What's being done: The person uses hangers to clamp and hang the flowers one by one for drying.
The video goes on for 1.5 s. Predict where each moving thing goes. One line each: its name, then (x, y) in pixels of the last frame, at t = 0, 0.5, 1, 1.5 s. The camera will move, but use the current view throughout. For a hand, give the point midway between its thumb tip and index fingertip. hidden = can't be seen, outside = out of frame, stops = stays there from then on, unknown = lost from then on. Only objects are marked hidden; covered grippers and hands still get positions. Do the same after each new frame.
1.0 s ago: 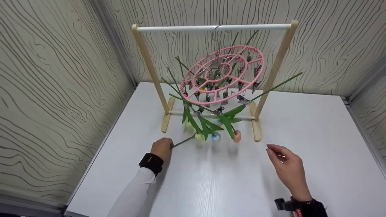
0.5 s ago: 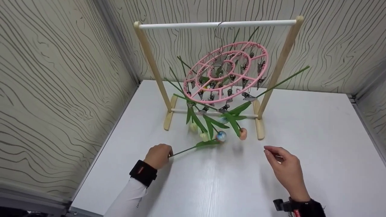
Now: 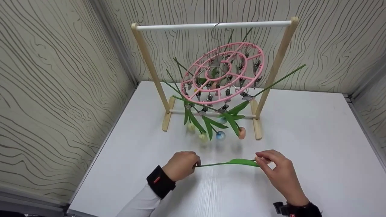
peach artificial tulip with green stem: (232, 162) (249, 160) (250, 153) (232, 156)
left hand: (201, 171) (215, 158) (233, 158) (234, 155)
right hand: (259, 162) (257, 168) (256, 163) (249, 161)

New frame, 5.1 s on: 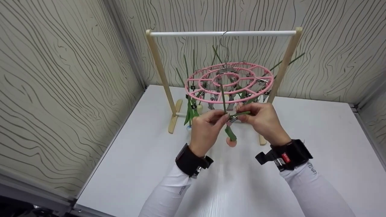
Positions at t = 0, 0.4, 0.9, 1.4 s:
peach artificial tulip with green stem: (227, 121) (228, 121) (235, 110) hidden

